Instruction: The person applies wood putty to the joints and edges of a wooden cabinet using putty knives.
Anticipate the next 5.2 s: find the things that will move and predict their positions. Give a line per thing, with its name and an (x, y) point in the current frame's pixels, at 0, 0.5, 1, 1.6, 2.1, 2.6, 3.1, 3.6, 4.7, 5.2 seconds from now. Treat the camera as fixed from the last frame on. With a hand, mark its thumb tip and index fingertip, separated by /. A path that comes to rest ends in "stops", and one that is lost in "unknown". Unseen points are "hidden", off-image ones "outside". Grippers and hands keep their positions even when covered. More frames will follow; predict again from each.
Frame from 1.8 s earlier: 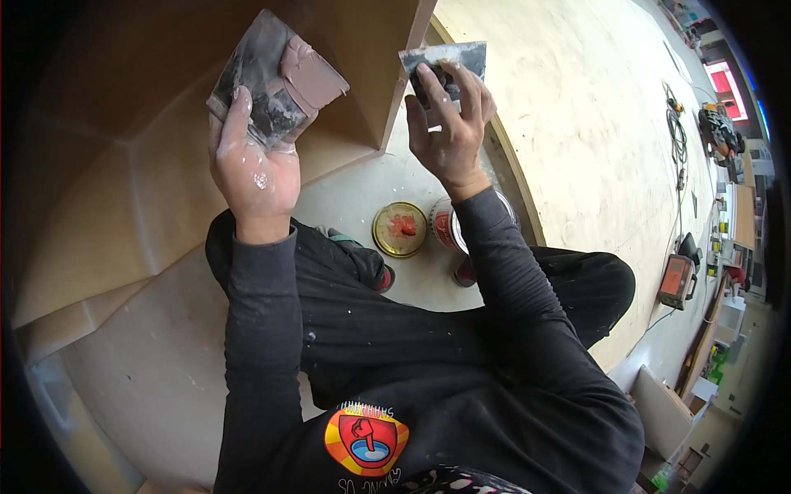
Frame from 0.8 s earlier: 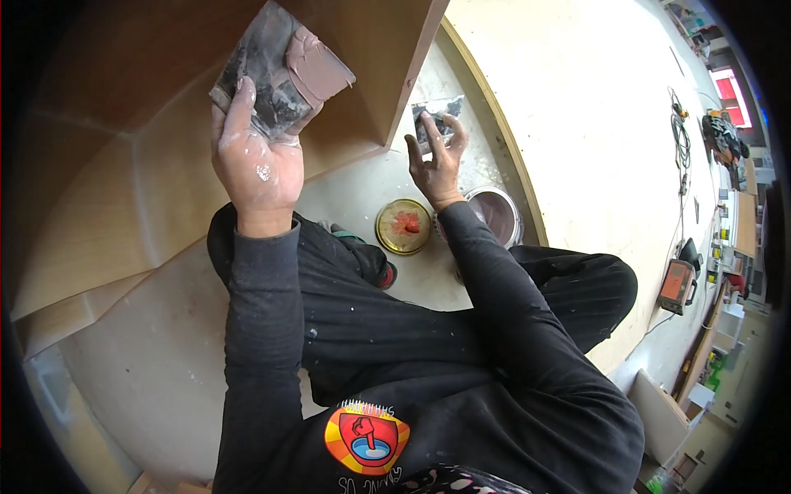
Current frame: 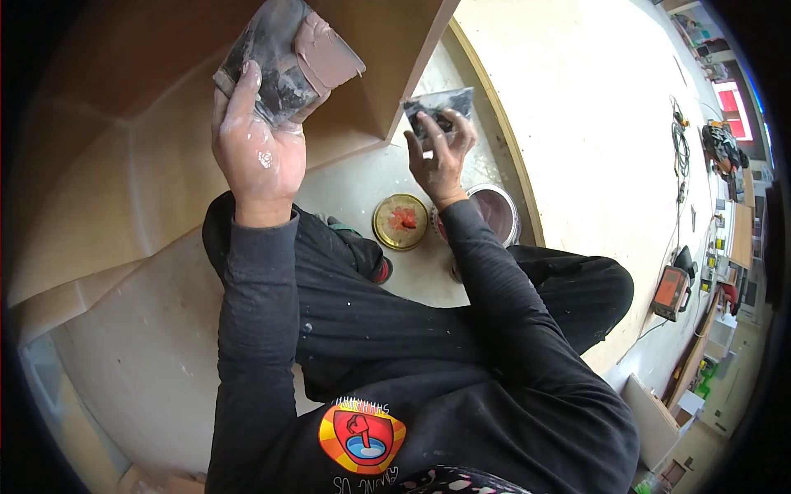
wide metal putty blade loaded with pink putty: (288, 62) (288, 60) (292, 61) (361, 89) (363, 99) (341, 127) (320, 98) (236, 92) (282, 119) (256, 107)
smaller metal putty scraper: (439, 114) (416, 122) (426, 102) (433, 119) (457, 143) (438, 186) (395, 151) (388, 178) (344, 122) (378, 163)
left hand: (244, 68)/(251, 41) (246, 66)/(253, 41) (253, 64)/(259, 40) (345, 90)/(353, 67) (340, 106)/(336, 84) (306, 135)/(307, 95) (280, 93)/(275, 62) (204, 94)/(208, 59) (263, 119)/(259, 100) (236, 106)/(235, 85)
right hand: (409, 134)/(422, 114) (396, 142)/(397, 127) (404, 127)/(408, 104) (443, 149)/(446, 114) (440, 193)/(443, 158) (452, 214)/(450, 181) (398, 209)/(382, 185) (390, 177)/(387, 173) (352, 155)/(345, 104) (368, 171)/(366, 165)

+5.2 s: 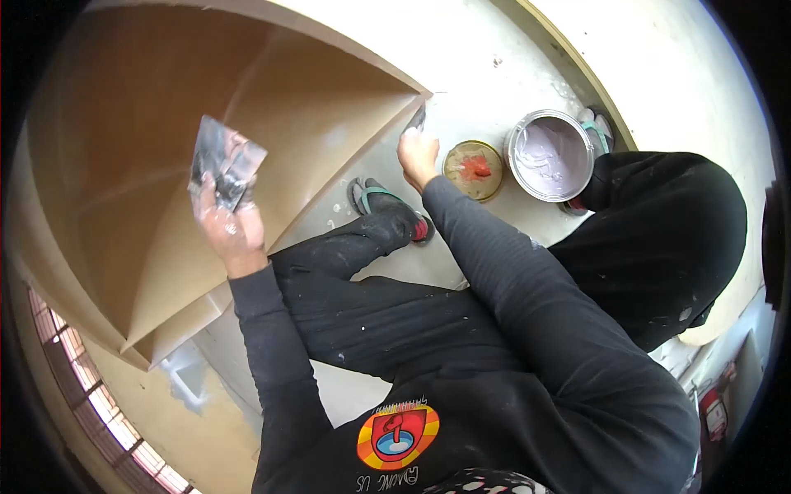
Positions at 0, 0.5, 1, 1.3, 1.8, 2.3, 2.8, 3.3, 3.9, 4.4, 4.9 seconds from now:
wide metal putty blade loaded with pink putty: (226, 162) (231, 140) (235, 136) (233, 136) (212, 156) (203, 155) (196, 145) (190, 150) stops
smaller metal putty scraper: (415, 122) (415, 98) (419, 101) (420, 131) (274, 145) (419, 132) (418, 106) (416, 108) (422, 114) (422, 108) (424, 116)
left hand: (206, 176)/(204, 157) (212, 148)/(212, 131) (215, 143)/(218, 124) (212, 149)/(216, 128) (198, 163)/(195, 153) (179, 165)/(173, 155) (174, 156)/(170, 139) (170, 162)/(166, 143) stops
right hand: (406, 135)/(404, 128) (393, 96)/(411, 91) (405, 114)/(409, 97) (412, 146)/(414, 140) (306, 157)/(268, 147) (415, 150)/(410, 142) (405, 118)/(409, 106) (413, 114)/(417, 110) (411, 124)/(419, 114) (411, 120)/(413, 115) (413, 131)/(420, 113)

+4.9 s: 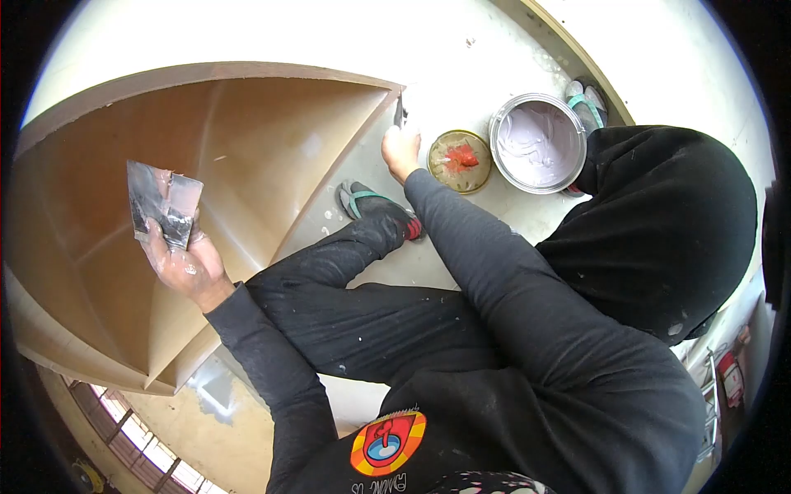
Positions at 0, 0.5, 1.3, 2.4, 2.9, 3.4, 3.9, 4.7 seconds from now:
smaller metal putty scraper: (400, 112) (399, 107) (376, 96) (370, 96) (385, 97) (375, 101) (366, 101) (361, 93)
right hand: (390, 130)/(396, 109) (386, 115)/(397, 95) (368, 117)/(381, 91) (365, 118)/(377, 92) (373, 118)/(373, 96) (361, 120)/(379, 92) (348, 113)/(367, 85) (350, 121)/(370, 88)

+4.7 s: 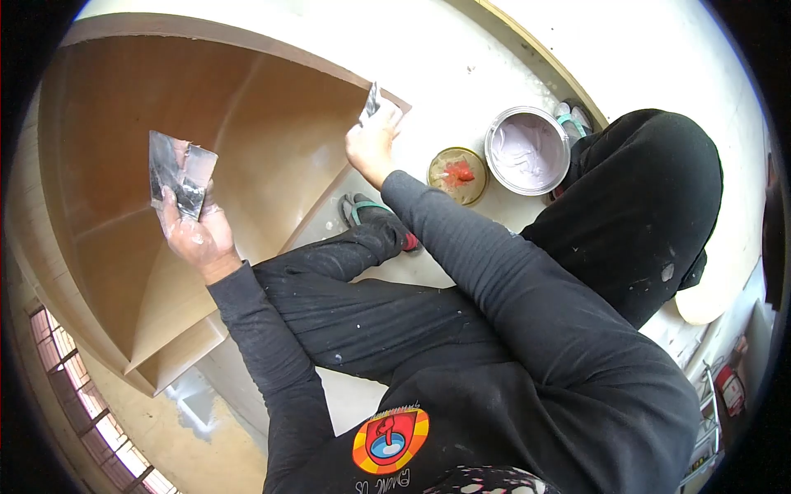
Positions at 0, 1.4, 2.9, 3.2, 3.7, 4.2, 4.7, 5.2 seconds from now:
wide metal putty blade loaded with pink putty: (180, 174) (180, 177) (190, 181) (186, 186) (167, 207) stops
smaller metal putty scraper: (372, 101) (328, 86) (290, 140) (232, 186) (358, 103) (340, 104) (318, 85) (337, 76)
left hand: (165, 193)/(163, 171) (166, 194)/(163, 171) (174, 196)/(167, 178) (178, 203)/(172, 189) (149, 228)/(143, 216) (146, 235)/(141, 222) stops
right hand: (360, 125)/(380, 98) (330, 118)/(345, 74) (312, 153)/(271, 139) (274, 191)/(225, 185) (362, 132)/(363, 95) (334, 139)/(343, 96) (324, 112)/(330, 68) (314, 109)/(318, 111)

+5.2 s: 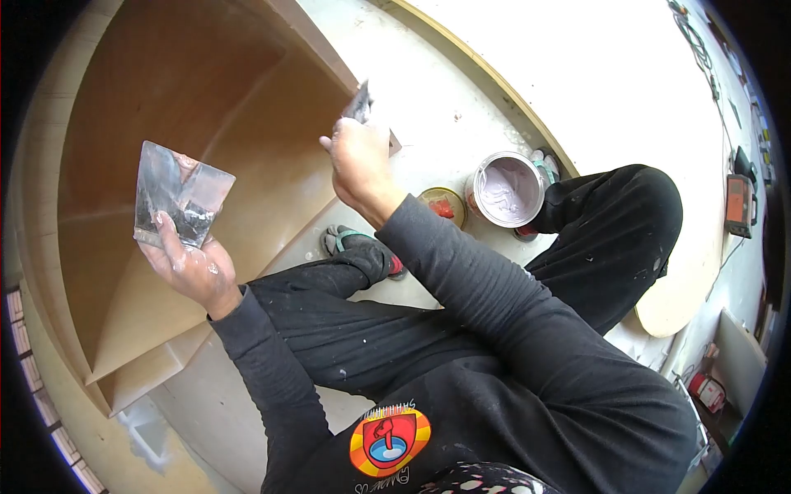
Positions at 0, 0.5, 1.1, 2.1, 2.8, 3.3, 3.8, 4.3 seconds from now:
wide metal putty blade loaded with pink putty: (180, 194) (183, 194) (183, 193) (189, 188) (231, 188) (208, 183) (208, 182) (161, 204)
smaller metal putty scraper: (358, 105) (336, 88) (360, 100) (364, 125) (249, 177) (394, 154) (293, 153) (288, 174)
left hand: (157, 216)/(150, 200) (159, 213)/(152, 197) (160, 213)/(153, 198) (163, 209)/(155, 194) (213, 192)/(219, 168) (182, 205)/(180, 181) (188, 199)/(177, 181) (145, 226)/(139, 213)
right hand: (332, 132)/(334, 134) (328, 121)/(354, 81) (340, 110)/(348, 101) (353, 130)/(360, 119) (279, 197)/(238, 170) (386, 173)/(380, 162) (323, 168)/(287, 140) (311, 190)/(275, 164)

